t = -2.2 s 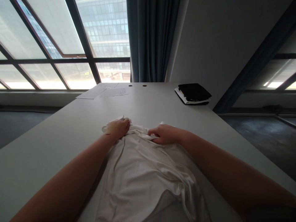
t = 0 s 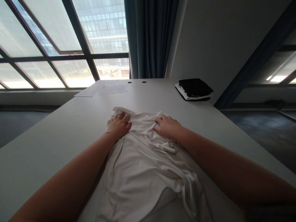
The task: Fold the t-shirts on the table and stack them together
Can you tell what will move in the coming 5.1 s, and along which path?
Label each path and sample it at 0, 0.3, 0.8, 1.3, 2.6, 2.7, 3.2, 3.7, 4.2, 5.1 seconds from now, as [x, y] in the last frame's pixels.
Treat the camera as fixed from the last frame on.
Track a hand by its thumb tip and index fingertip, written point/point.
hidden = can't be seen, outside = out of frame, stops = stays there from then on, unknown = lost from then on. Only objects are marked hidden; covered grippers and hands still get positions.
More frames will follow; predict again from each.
white t-shirt: [146, 160] [147, 158] [145, 156] [145, 155] [145, 154] [146, 154] [147, 145] [144, 140] [145, 139] [146, 152]
left hand: [130, 123]/[129, 116] [121, 119]/[119, 115] [96, 117]/[92, 118] [114, 118]/[115, 116] [113, 118]/[111, 113] [114, 117]/[111, 113] [115, 112]/[113, 107] [111, 107]/[108, 105] [115, 118]/[116, 112] [114, 194]/[124, 175]
right hand: [153, 127]/[155, 121] [161, 120]/[159, 114] [180, 115]/[179, 113] [180, 111]/[182, 108] [167, 116]/[167, 110] [168, 114]/[167, 109] [166, 107]/[166, 102] [168, 103]/[169, 100] [170, 114]/[170, 107] [183, 206]/[170, 175]

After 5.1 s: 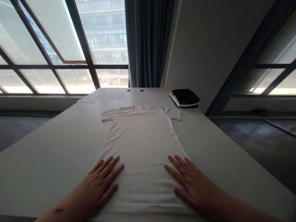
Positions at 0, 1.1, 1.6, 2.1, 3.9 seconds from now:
white t-shirt: [143, 149] [144, 142] [144, 143] [143, 143] [140, 143]
left hand: [115, 186]/[124, 167] [134, 109]/[131, 107] [130, 109]/[126, 107] [125, 110]/[119, 108] [105, 111]/[101, 112]
right hand: [174, 193]/[164, 168] [147, 109]/[149, 105] [148, 108]/[151, 106] [148, 108]/[151, 105] [173, 109]/[175, 108]

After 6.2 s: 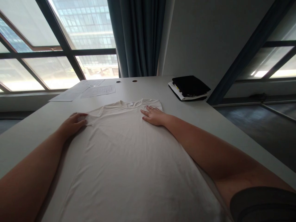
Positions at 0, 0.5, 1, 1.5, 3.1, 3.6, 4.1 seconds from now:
right hand: [141, 118]/[140, 110] [164, 121]/[165, 117] [170, 120]/[170, 117] [171, 123]/[175, 120] [156, 114]/[155, 114] [161, 109]/[160, 108] [150, 113]/[149, 106]

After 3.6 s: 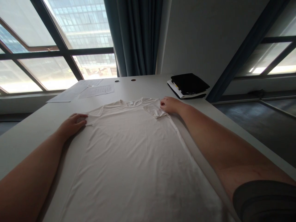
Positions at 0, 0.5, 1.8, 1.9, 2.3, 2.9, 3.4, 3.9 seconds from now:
white t-shirt: [129, 150] [131, 150] [133, 149] [133, 149] [133, 153] [133, 164] [127, 177] [105, 185]
right hand: [160, 107]/[160, 106] [150, 112]/[148, 105] [145, 116]/[142, 108] [145, 116]/[142, 108] [147, 116]/[144, 108] [156, 122]/[153, 114] [148, 118]/[148, 112] unknown

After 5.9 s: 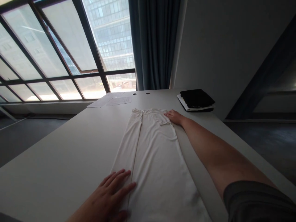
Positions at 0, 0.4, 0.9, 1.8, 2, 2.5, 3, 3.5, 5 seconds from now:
white t-shirt: [153, 154] [154, 151] [152, 149] [140, 151] [139, 152] [132, 153] [134, 153] [134, 166] [139, 156]
left hand: [127, 205]/[138, 185] [203, 218]/[209, 210] outside [126, 220]/[134, 219] [105, 214]/[123, 209] [98, 204]/[107, 204] [106, 206]/[113, 201] outside/[109, 220] [119, 155]/[127, 148]
right hand: [166, 114]/[163, 113] [167, 114]/[164, 114] [163, 106]/[161, 109] [144, 119]/[143, 115] [146, 125]/[141, 121] [161, 212]/[140, 201] [149, 216]/[136, 208] outside [158, 161]/[153, 151]

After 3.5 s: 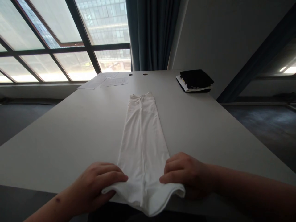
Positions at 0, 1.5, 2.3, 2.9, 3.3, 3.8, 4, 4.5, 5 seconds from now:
white t-shirt: [143, 139] [144, 133] [144, 134] [144, 131] [144, 134] [145, 135] [145, 135] [145, 136] [144, 134]
left hand: [115, 182]/[127, 179] [124, 133]/[130, 127] [133, 95]/[133, 92] [131, 102]/[129, 94] [129, 112]/[134, 111] [134, 113]/[134, 107] [135, 115]/[136, 108] [143, 116]/[144, 106] [138, 122]/[142, 117]
right hand: [170, 189]/[160, 185] [161, 135]/[155, 128] [152, 94]/[152, 92] [155, 100]/[155, 90] [157, 111]/[152, 112] [155, 116]/[149, 111] [153, 112]/[151, 112] [149, 116]/[149, 106] [155, 119]/[151, 112]

